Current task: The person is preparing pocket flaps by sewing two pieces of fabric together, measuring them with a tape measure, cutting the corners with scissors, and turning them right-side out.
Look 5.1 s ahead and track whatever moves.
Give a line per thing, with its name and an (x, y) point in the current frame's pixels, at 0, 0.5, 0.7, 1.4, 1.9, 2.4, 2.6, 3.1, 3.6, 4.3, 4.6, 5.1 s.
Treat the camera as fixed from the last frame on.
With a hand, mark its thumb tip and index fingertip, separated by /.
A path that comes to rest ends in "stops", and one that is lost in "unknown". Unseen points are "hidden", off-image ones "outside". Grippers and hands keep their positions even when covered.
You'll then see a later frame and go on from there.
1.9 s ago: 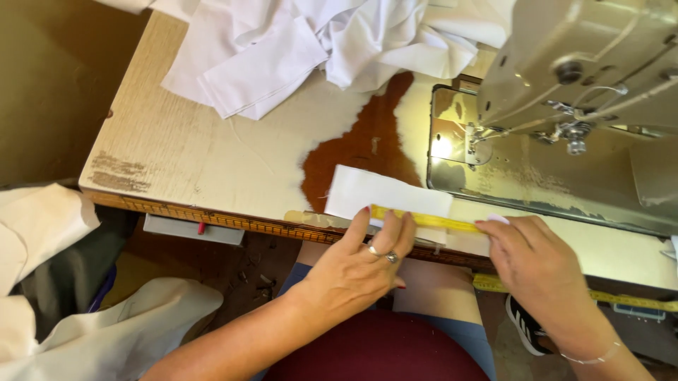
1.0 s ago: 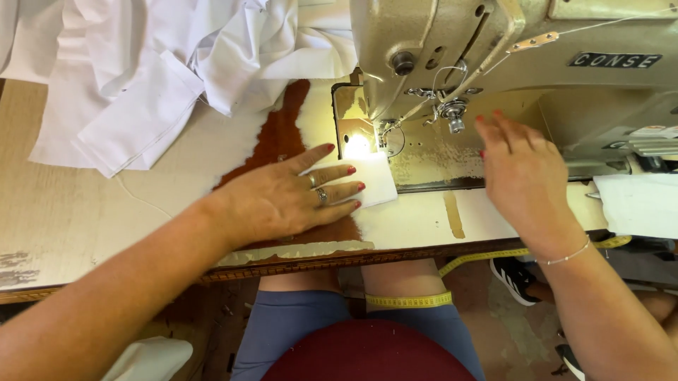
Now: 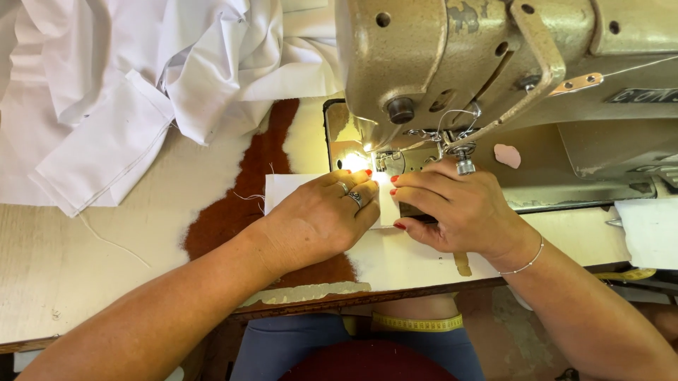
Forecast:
white fabric pocket flap: (331, 201) (334, 199) (333, 197) (332, 188) (331, 182) (330, 180) (330, 178) (329, 170) (321, 153) (327, 149) (326, 149) (339, 124)
left hand: (362, 200)/(370, 203) (360, 198)/(369, 201) (356, 197)/(363, 201) (372, 209)/(379, 201) (380, 234)/(380, 199) (376, 226)/(379, 195) (374, 228)/(378, 192) (380, 233)/(372, 202) (380, 223)/(369, 181) (369, 210)/(350, 157) (364, 207)/(373, 130) (367, 160)/(363, 95)
right hand: (397, 218)/(398, 197) (397, 213)/(397, 194) (399, 207)/(398, 189) (395, 210)/(393, 189) (579, 180)/(577, 169) (649, 175)/(666, 162) (638, 180)/(644, 171) (393, 205)/(395, 195) (385, 197)/(389, 176) (519, 180)/(514, 157) (506, 172)/(499, 142) (444, 117)/(461, 136)

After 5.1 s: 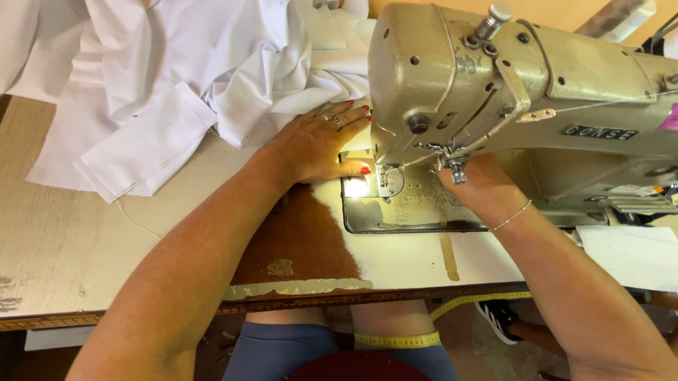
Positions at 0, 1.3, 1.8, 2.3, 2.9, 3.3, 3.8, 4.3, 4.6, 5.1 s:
white fabric pocket flap: (344, 143) (280, 212) (274, 205) (290, 194) (293, 205) (300, 208) (267, 234) (311, 260) (310, 252) (305, 248)
red and black scissors: hidden hidden hidden hidden outside outside (414, 297) (391, 222) (408, 223) (431, 226)
left hand: (368, 174)/(367, 120) (170, 160)/(175, 148) (233, 197)/(230, 167) (286, 203)/(286, 187) (319, 215)/(309, 182) (316, 208)/(316, 174) (256, 201)/(259, 198) (300, 228)/(303, 233) (299, 225)/(297, 226) (297, 221)/(296, 222)
right hand: (434, 144)/(447, 161) (383, 232)/(364, 226) (338, 233)/(325, 215) (345, 229)/(337, 215) outside outside (431, 274)/(421, 278) (363, 236)/(363, 214) (387, 247)/(389, 237) (410, 247)/(431, 239)

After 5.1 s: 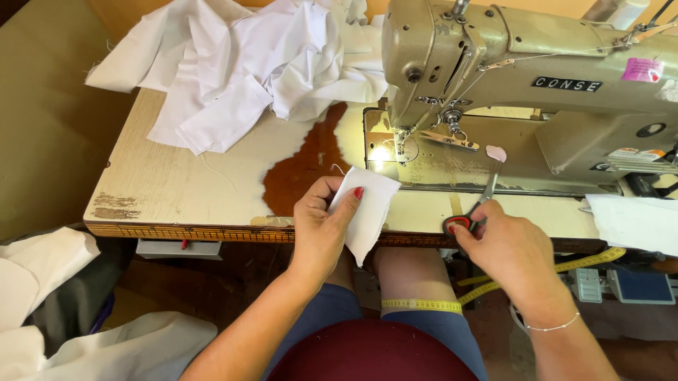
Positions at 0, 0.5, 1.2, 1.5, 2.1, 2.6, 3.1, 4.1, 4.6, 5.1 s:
white fabric pocket flap: (366, 212) (364, 218) (355, 225) (355, 222) (355, 225) (356, 226) (358, 230) (357, 200) (277, 178) (277, 178)
white fabric pocket flap: (225, 115) (225, 115) (225, 115) (225, 115) (225, 115) (225, 115) (225, 115) (225, 115) (225, 115) (248, 102)
red and black scissors: (477, 208) (507, 221) (407, 259) (407, 259) (405, 255) (402, 247) (399, 239) (453, 187) (402, 183) (411, 190)
left hand: (360, 189)/(358, 191) (364, 187)/(365, 192) (371, 197)/(359, 210) (372, 196)/(361, 210) (372, 204)/(360, 215) (377, 205)/(363, 217) (379, 207)/(366, 219) (324, 180)/(300, 189) (259, 166)/(234, 138) (265, 117)/(237, 89)
right hand: (456, 229)/(476, 224) (496, 252)/(514, 216) (391, 317)/(396, 264) (388, 306)/(398, 274) (386, 304)/(397, 270) (381, 295)/(393, 266) (375, 290)/(398, 259) (409, 223)/(431, 204) (384, 216)/(394, 182) (390, 222)/(401, 189)

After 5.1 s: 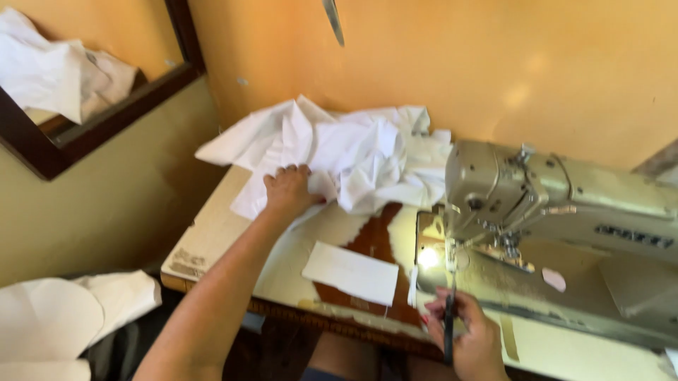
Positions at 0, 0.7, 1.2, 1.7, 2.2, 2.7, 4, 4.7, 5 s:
white fabric pocket flap: (316, 190) (394, 324) (377, 318) (379, 329) (382, 331) (387, 340) (438, 296) (409, 319) (396, 316)
red and black scissors: (451, 296) (487, 305) (439, 378) (433, 369) (431, 358) (436, 355) (558, 292) (498, 276) (498, 284)
left hand: (324, 200)/(306, 174) (411, 294)/(410, 295) (394, 285)/(388, 299) (404, 298)/(386, 313) (406, 302)/(401, 314) (415, 309)/(398, 325) (388, 292)/(381, 286) (427, 316)/(419, 281) (405, 287)/(405, 272)
right hand: (426, 324)/(440, 292) (427, 328)/(449, 301) outside/(421, 360) outside/(417, 369) outside/(417, 363) outside/(423, 368) (486, 301)/(512, 287) (442, 305)/(461, 275) (443, 310)/(466, 282)

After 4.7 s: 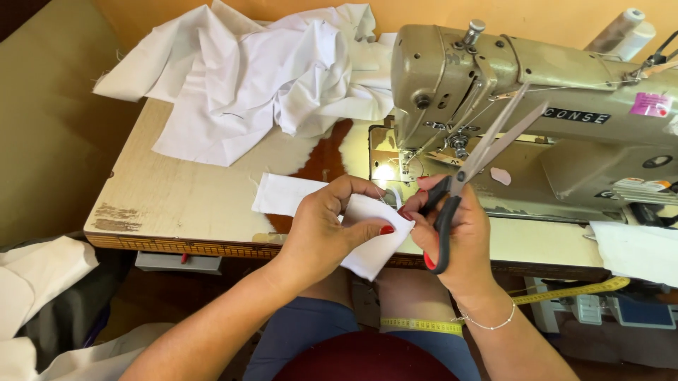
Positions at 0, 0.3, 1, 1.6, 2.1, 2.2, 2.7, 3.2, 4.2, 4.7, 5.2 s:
white fabric pocket flap: (291, 196) (291, 196) (291, 196) (291, 196) (291, 196) (291, 196) (291, 196) (291, 196) (305, 219) (314, 212) (314, 212)
white fabric pocket flap: (376, 235) (364, 235) (282, 192) (282, 192) (308, 181) (299, 184) (297, 199) (296, 200) (299, 187) (312, 204) (365, 343)
red and black scissors: (459, 180) (458, 188) (524, 192) (516, 171) stops
left hand: (392, 227)/(382, 194) (369, 203)/(366, 188) (353, 214)/(371, 204) (392, 221)/(405, 217) (311, 197)/(294, 187) (294, 191)/(296, 184) (298, 209)/(282, 198) (289, 196)/(279, 184) (280, 185)/(274, 177) (302, 194)/(299, 190) (335, 310)/(315, 316)
right hand: (407, 215)/(423, 183) (408, 220)/(429, 189) (527, 226)/(552, 188) (450, 218)/(435, 197) (486, 311)/(484, 324) (480, 303)/(481, 317) (468, 281)/(483, 267) (418, 347)/(401, 328) (315, 199)/(314, 197) (303, 215)/(318, 194) outside/(446, 364)

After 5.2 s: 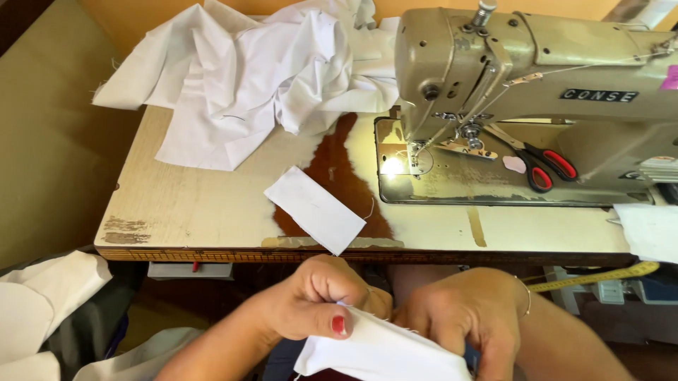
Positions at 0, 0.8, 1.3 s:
white fabric pocket flap: (381, 349) (424, 233) (410, 275)
right hand: outside/(467, 369) (473, 232)/(467, 245) (446, 267)/(455, 265)

